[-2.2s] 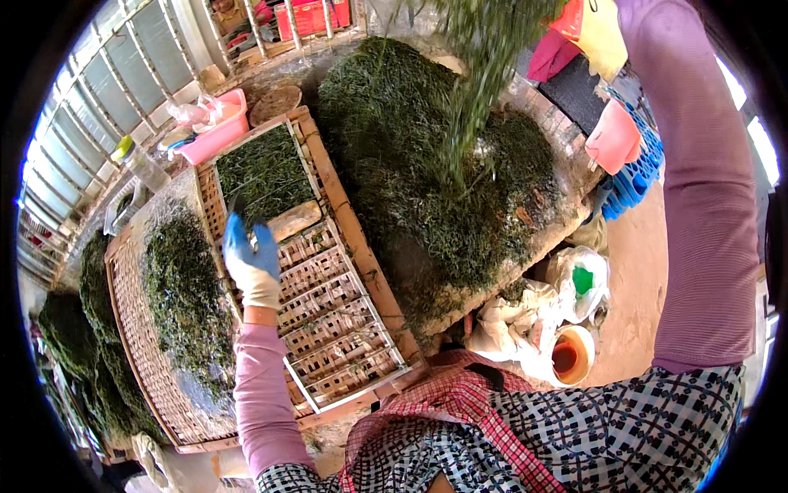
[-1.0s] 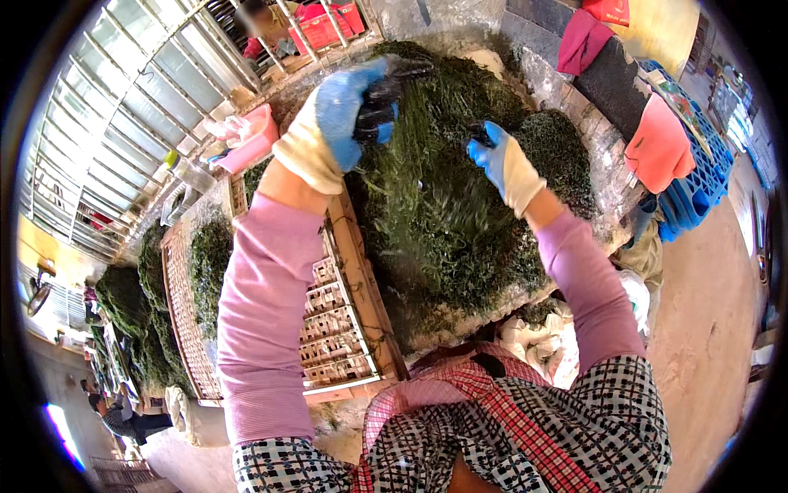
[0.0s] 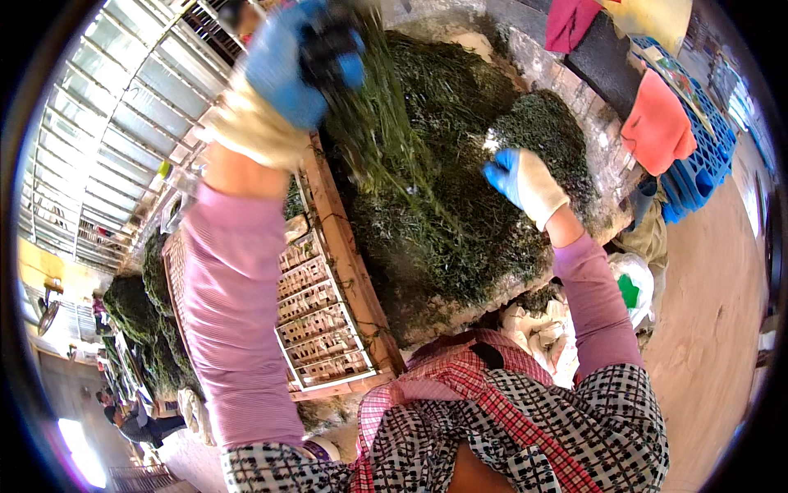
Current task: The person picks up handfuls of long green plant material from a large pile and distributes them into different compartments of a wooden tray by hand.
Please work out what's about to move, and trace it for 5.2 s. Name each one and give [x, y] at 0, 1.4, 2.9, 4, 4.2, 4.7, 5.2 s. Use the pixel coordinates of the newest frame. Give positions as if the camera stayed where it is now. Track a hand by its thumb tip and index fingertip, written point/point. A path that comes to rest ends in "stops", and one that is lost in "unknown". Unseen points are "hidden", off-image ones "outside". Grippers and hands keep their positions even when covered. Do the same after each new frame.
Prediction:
bunch of long green seaweed strands: [376, 105] [381, 238] [288, 261] [299, 251] [295, 251] [275, 273] [261, 273]
handful of short seaweed scraps: hidden hidden hidden hidden hidden [187, 264] [247, 246]
left hand: [300, 4]/[333, 4] [370, 208]/[372, 227] [290, 289]/[279, 271] [301, 283]/[296, 265] [297, 279]/[299, 264] [299, 284]/[295, 265] [269, 310]/[261, 291]
right hand: [487, 174]/[497, 172] [449, 167]/[445, 155] [330, 239]/[338, 234] [229, 282]/[216, 272] [228, 271]/[215, 262] [192, 268]/[184, 258] [249, 250]/[241, 239]

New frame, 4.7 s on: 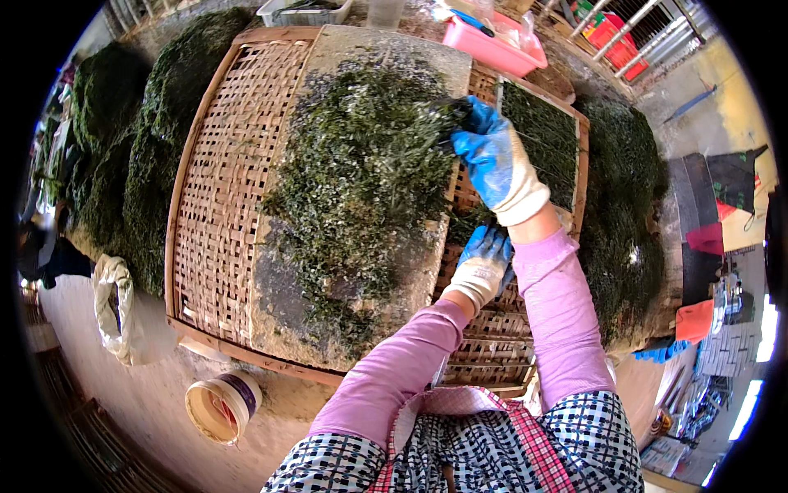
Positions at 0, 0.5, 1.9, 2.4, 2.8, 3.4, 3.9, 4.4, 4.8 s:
bunch of long green seaweed strands: [478, 226] [517, 235] [510, 234] [525, 234] [528, 237] [514, 239] stops
handful of short seaweed scraps: [443, 121] [564, 213] hidden hidden hidden hidden hidden hidden hidden
left hand: [513, 266]/[508, 238] [490, 282]/[498, 254] [540, 279]/[535, 248] [534, 278]/[522, 267] [519, 261]/[512, 251] [522, 273]/[509, 237] [517, 273]/[501, 251] [521, 265]/[499, 244] [488, 251]/[480, 234]
right hand: [453, 139]/[447, 107] [561, 217]/[560, 196] [566, 259]/[570, 236] [503, 248]/[489, 230] [571, 266]/[573, 248] [479, 213]/[482, 179] [500, 229]/[492, 211] [553, 251]/[548, 233] [527, 257]/[517, 239]

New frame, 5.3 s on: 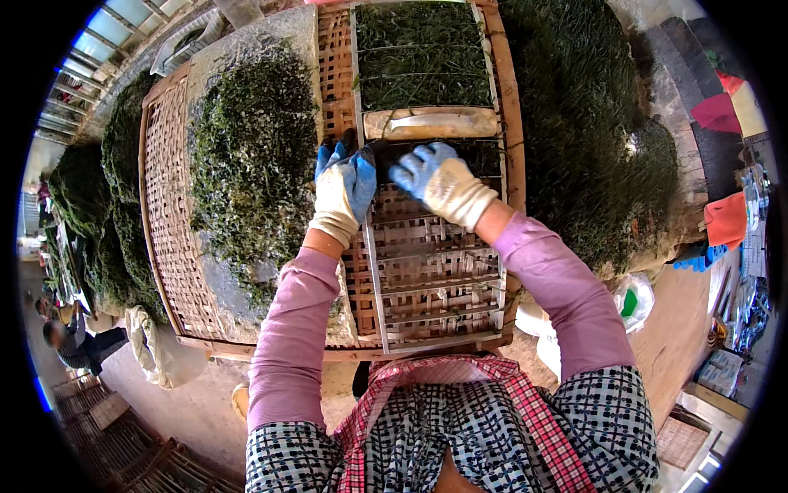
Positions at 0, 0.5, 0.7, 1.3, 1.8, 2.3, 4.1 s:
bunch of long green seaweed strands: [431, 160] [423, 140] stops
wooden press block with handle: [431, 123] [431, 123] [422, 124] [485, 111] [416, 163] [439, 162] [439, 162]
left hand: [367, 163]/[371, 153] [397, 202]/[386, 176] [401, 200]/[388, 174] [403, 199]/[377, 171] [402, 200]/[363, 170] [375, 191]/[334, 166] [373, 187]/[342, 165]
right hand: [418, 177]/[400, 167] [451, 152]/[452, 128] [437, 128]/[439, 113] [532, 120]/[533, 111] [434, 162]/[449, 163] [534, 204]/[547, 183] unknown

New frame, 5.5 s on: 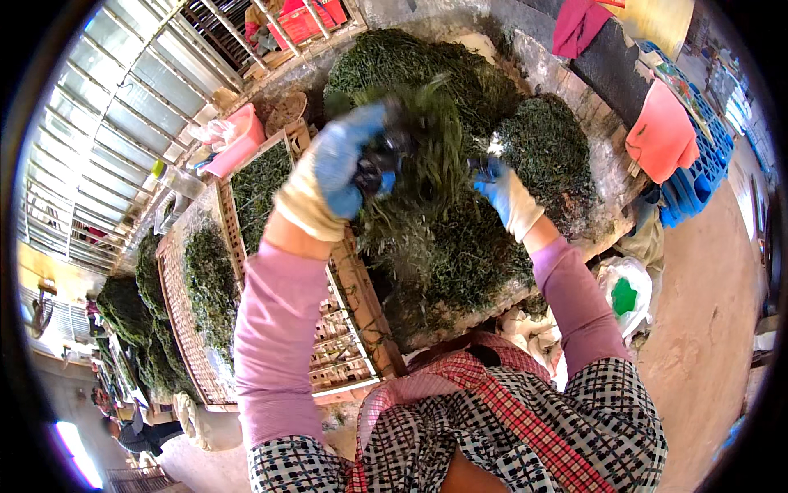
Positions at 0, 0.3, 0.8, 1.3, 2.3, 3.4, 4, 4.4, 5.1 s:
bunch of long green seaweed strands: [425, 148] [416, 150] [386, 69] [316, 23] [409, 169] hidden [346, 293] [310, 298] [301, 284]
left hand: [360, 106]/[394, 103] [352, 88]/[378, 84] outside unknown
right hand: [474, 177]/[471, 157] [471, 219]/[472, 187] [428, 152]/[414, 135] [492, 212]/[504, 213] [425, 117]/[408, 95] [515, 197]/[508, 197] [377, 289]/[339, 286] [353, 288]/[360, 281] [334, 271]/[347, 261]

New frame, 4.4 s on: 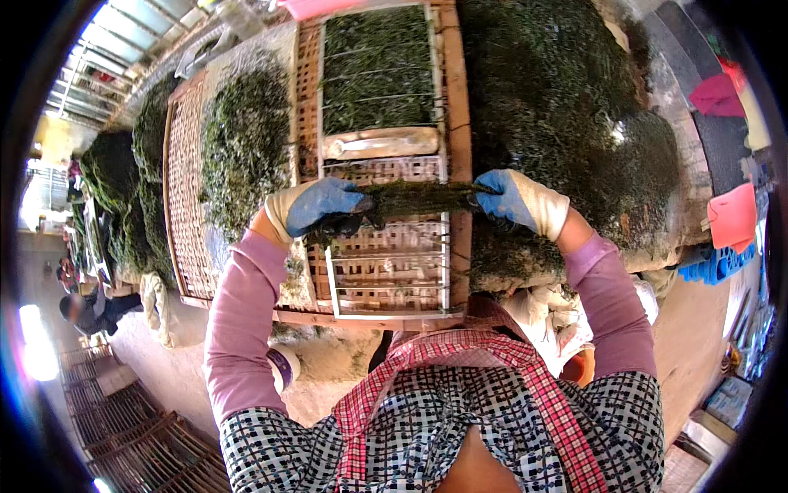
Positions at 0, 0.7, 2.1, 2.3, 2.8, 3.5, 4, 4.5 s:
bunch of long green seaweed strands: [416, 198] [376, 175] [426, 173] [437, 171] [358, 178] [376, 173] [385, 173] [388, 173]
handful of short seaweed scraps: hidden hidden [274, 148] [267, 152] [255, 129] hidden hidden hidden
left hand: [369, 200]/[365, 219] [367, 213]/[358, 180] [400, 212]/[407, 198] [402, 210]/[407, 194] [371, 228]/[361, 194] [351, 206]/[345, 190] [361, 198]/[357, 179] [386, 207]/[378, 183]
right hand: [475, 205]/[476, 198] [430, 173]/[444, 167] [279, 156]/[281, 130] [273, 158]/[263, 143] [264, 134]/[260, 98] [433, 179]/[434, 158] [427, 201]/[427, 180] [460, 189]/[454, 157]

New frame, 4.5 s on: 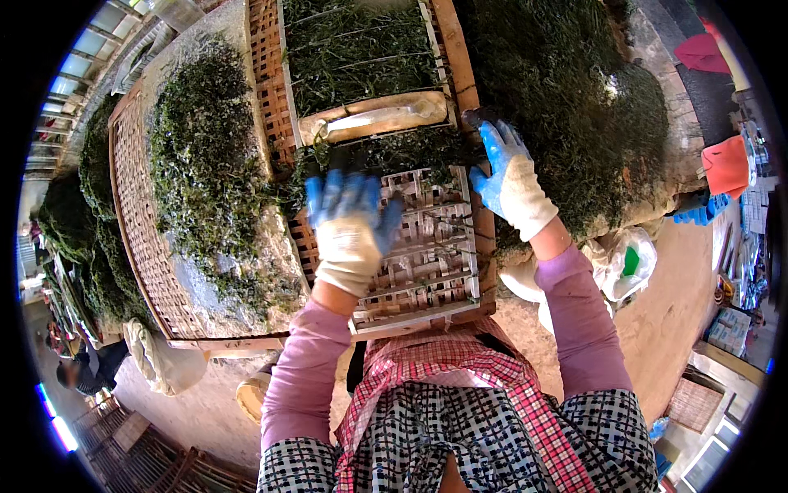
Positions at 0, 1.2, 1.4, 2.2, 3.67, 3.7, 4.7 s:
wooden press block with handle: [373, 118] [373, 118] [373, 118] [373, 118] [364, 158] [369, 157] [412, 150]
bunch of long green seaweed strands: [388, 154] [425, 148] [409, 150] [375, 154] [375, 117] stops
left hand: [394, 196]/[377, 168] [397, 198]/[381, 173] [397, 194]/[383, 176] [394, 212]/[380, 195] [331, 162]/[323, 137] [330, 163]/[324, 139] [365, 121]/[340, 98]
right hand: [475, 162]/[466, 125] [307, 178]/[290, 138] [320, 205]/[307, 183] [387, 172]/[366, 155] [389, 152]/[391, 138] [403, 148]/[403, 134] [547, 102]/[552, 73]

